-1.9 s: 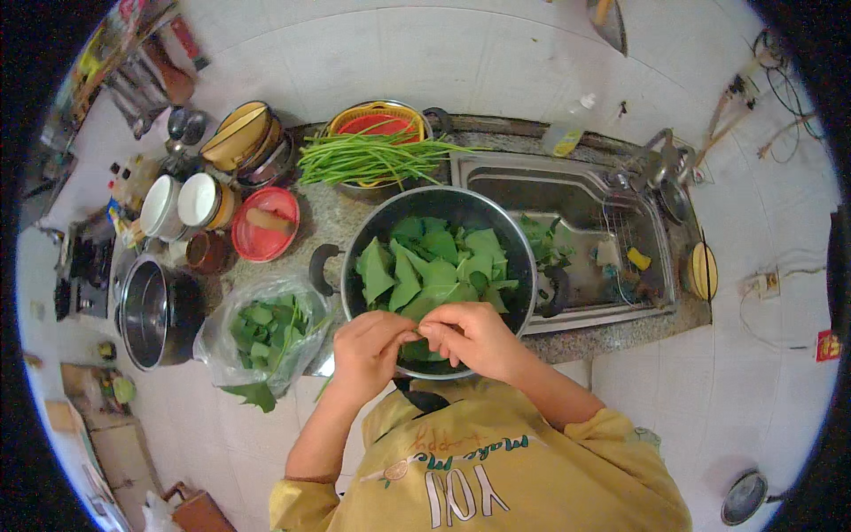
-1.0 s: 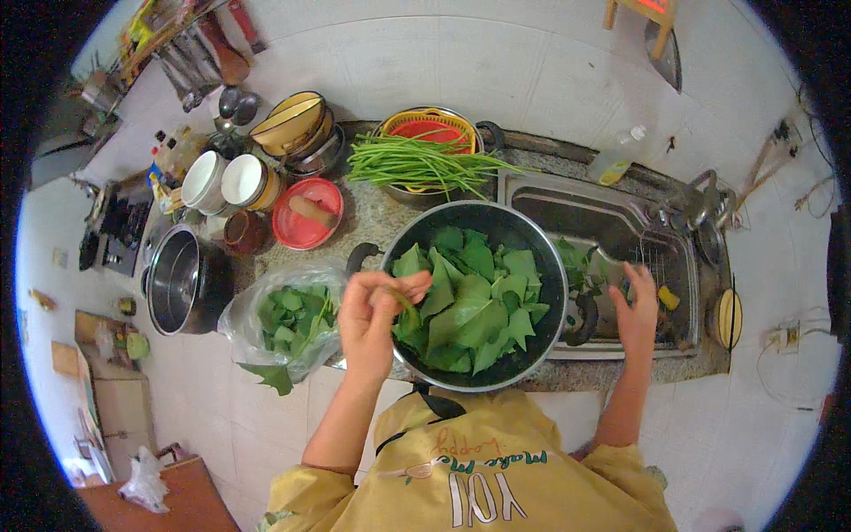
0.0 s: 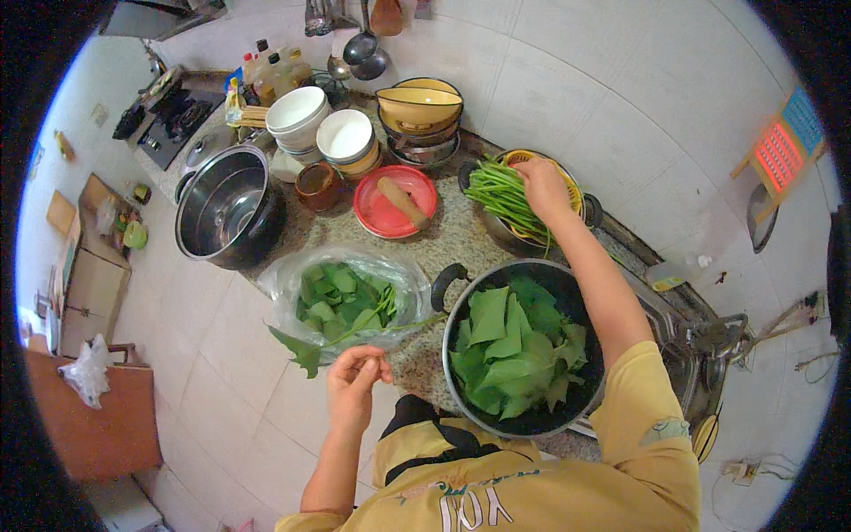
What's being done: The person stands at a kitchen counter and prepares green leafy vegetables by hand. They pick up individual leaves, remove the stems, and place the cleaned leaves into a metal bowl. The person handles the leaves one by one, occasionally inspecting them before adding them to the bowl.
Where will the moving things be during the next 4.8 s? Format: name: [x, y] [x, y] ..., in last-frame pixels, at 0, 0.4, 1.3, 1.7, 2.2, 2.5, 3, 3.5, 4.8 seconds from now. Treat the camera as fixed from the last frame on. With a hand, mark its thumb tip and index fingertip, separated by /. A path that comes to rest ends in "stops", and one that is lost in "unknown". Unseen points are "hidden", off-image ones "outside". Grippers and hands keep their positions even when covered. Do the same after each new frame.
green leaf with long stalk: [300, 351] [300, 351] [321, 327] [431, 422] [504, 409] [511, 414] [494, 421] [503, 419] [508, 423]
left hand: [376, 360]/[379, 352] [343, 346]/[345, 339] [331, 317]/[334, 314] [469, 367]/[478, 369] [505, 407]/[516, 366] [505, 385]/[506, 375] [507, 383]/[508, 370] [519, 408]/[517, 370] [505, 410]/[518, 360]
right hand: [519, 175]/[518, 174] [515, 170]/[521, 162] [530, 346]/[523, 339] [479, 366]/[472, 349] [551, 331]/[537, 332] [561, 327]/[502, 335] [526, 406]/[512, 368] [527, 406]/[520, 387] [536, 408]/[525, 388]

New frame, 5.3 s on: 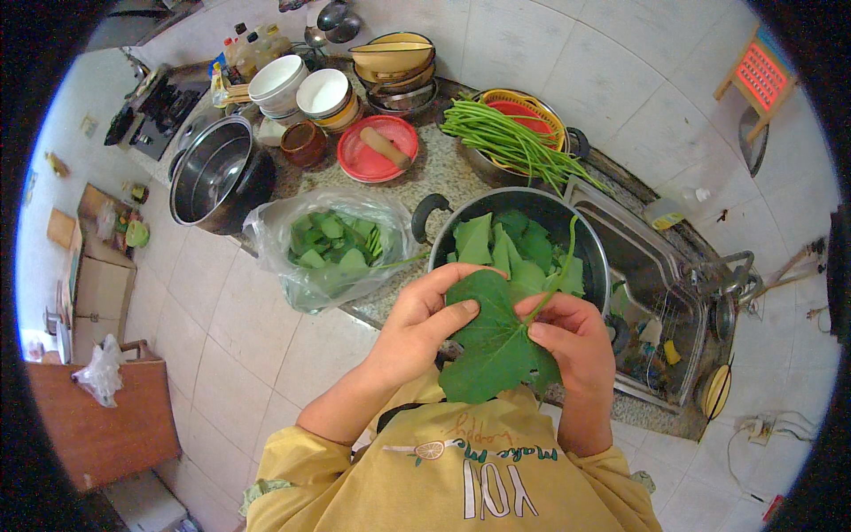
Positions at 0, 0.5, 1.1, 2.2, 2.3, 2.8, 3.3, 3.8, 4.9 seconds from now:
green leaf with long stalk: [495, 343] [498, 340] [518, 344] [635, 401] [636, 399] [638, 326] hidden hidden hidden
long green stem: hidden hidden hidden hidden hidden [595, 288] [595, 279] [581, 298] [573, 324]
left hand: [477, 310]/[494, 275] [448, 260]/[480, 273] [501, 296]/[514, 300] [634, 336]/[637, 334] [635, 333]/[638, 332] [606, 309]/[613, 313] [596, 316]/[598, 316] [560, 319]/[564, 301] [564, 326]/[571, 326]
right hand: [532, 335]/[520, 308] [538, 332]/[529, 309] [553, 336]/[547, 323] [642, 373]/[628, 370] [642, 371]/[630, 367] [653, 322]/[652, 315] [613, 316]/[620, 286] [609, 288]/[616, 272] [588, 325]/[576, 319]

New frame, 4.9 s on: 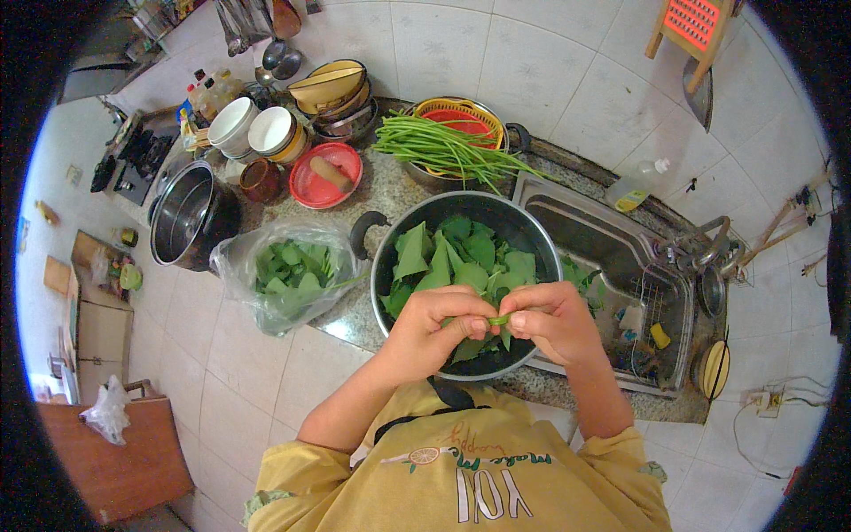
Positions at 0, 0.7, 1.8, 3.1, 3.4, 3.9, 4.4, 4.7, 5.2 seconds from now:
long green stem: [495, 321] [390, 249] [432, 116] hidden hidden hidden hidden hidden hidden
broad heart-shaped green leaf: hidden hidden hidden [317, 260] [302, 263] [336, 267] [377, 280] [390, 287] [437, 278]
left hand: [484, 323]/[493, 322] [388, 255]/[400, 252] [340, 303]/[348, 299] [316, 272]/[321, 261] [288, 266]/[285, 255] [287, 276]/[290, 270] [305, 296]/[309, 290] [312, 305]/[317, 300] [371, 317]/[369, 294]
right hand: [511, 320]/[499, 315] [601, 283]/[601, 271] [457, 119]/[454, 113] [412, 151]/[408, 143] [418, 204]/[410, 194] [346, 269]/[344, 246] [391, 281]/[385, 238] [411, 288]/[403, 242] [469, 282]/[467, 242]

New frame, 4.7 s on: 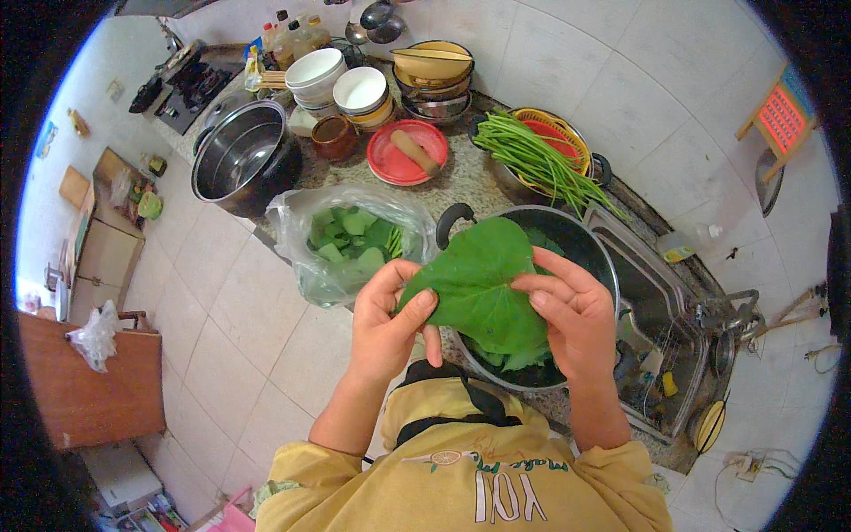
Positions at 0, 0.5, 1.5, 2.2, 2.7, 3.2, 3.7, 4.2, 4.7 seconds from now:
broad heart-shaped green leaf: [479, 286] [516, 285] [624, 325] stops
spotted green leaf with long stalk: hidden hidden [373, 258] [371, 242] [515, 301] [543, 304] [530, 326] [544, 330] [559, 331]
left hand: [427, 291]/[427, 285] [474, 315]/[473, 290] [376, 274]/[383, 248] [382, 250]/[370, 236] [517, 314]/[516, 284] [541, 281]/[539, 277] [541, 267]/[539, 263] [549, 280]/[568, 278] [556, 320]/[551, 308]
right hand: [536, 297]/[530, 249] [574, 301]/[577, 264] [637, 304]/[645, 286] [540, 291]/[528, 287] [545, 295]/[537, 287] [561, 311]/[557, 301] [557, 331]/[561, 304] [568, 338]/[567, 310] [580, 324]/[580, 308]

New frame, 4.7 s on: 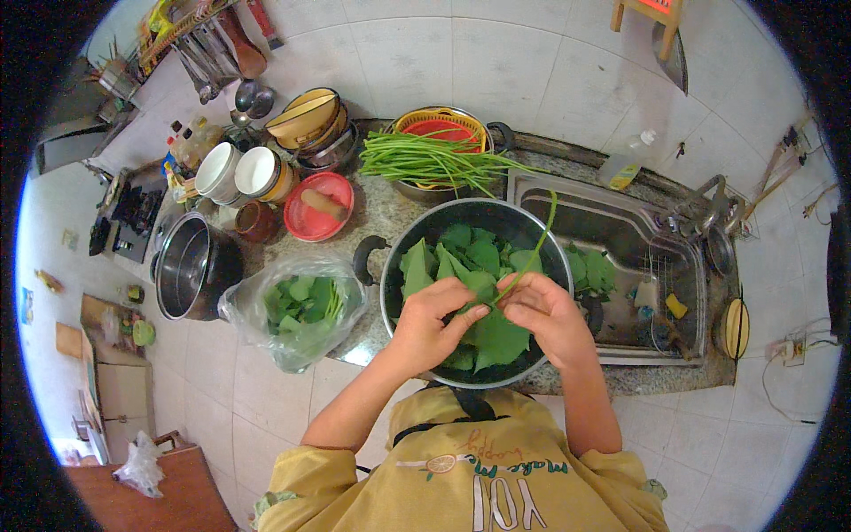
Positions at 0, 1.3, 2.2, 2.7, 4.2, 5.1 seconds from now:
spotted green leaf with long stalk: [489, 323] [456, 344] [506, 291] [575, 304] [592, 270] [592, 270]
long green stem: hidden hidden [626, 314] [652, 283] [542, 297] [423, 311]
left hand: [480, 314]/[472, 304] [491, 311]/[497, 312] [528, 264]/[529, 255] [586, 307]/[591, 294] [540, 301]/[541, 288] [406, 294]/[426, 301]
right hand: [508, 308]/[503, 292] [553, 283]/[546, 269] [579, 340]/[577, 328] [633, 317]/[629, 300] [558, 313]/[560, 301] [437, 315]/[433, 311]

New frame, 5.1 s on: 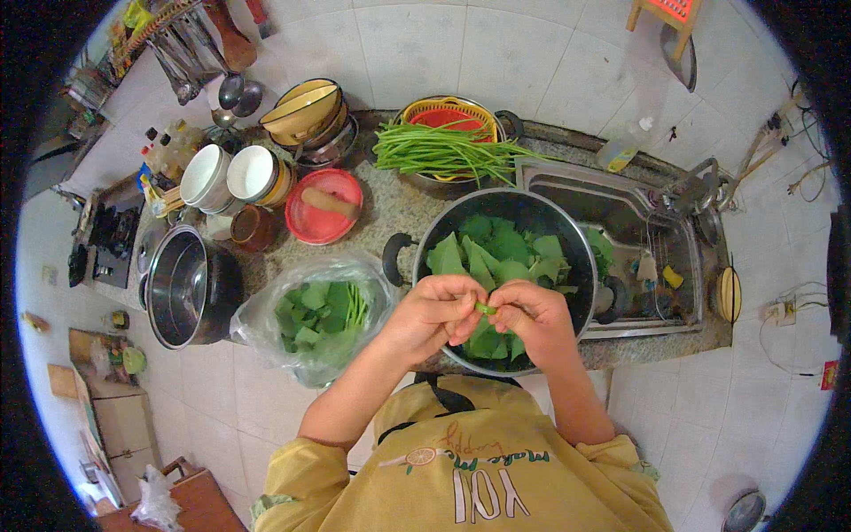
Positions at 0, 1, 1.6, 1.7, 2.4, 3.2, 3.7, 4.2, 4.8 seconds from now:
long green stem: [484, 309] [527, 288] [519, 299] [519, 299] [532, 292] [524, 308] [533, 281] [470, 166] [427, 136]
left hand: [470, 293]/[485, 298] [513, 299]/[516, 286] [520, 305]/[521, 295] [520, 305]/[521, 295] [524, 301]/[524, 299] [534, 313]/[535, 299] [524, 283]/[519, 271] [421, 298]/[417, 287] [365, 336]/[372, 332]
right hand: [497, 310]/[491, 306] [551, 297]/[549, 281] [544, 306]/[545, 293] [543, 306]/[545, 294] [548, 297]/[550, 286] [649, 262]/[659, 254] [556, 301]/[551, 288] [489, 180]/[489, 173] [439, 131]/[438, 124]

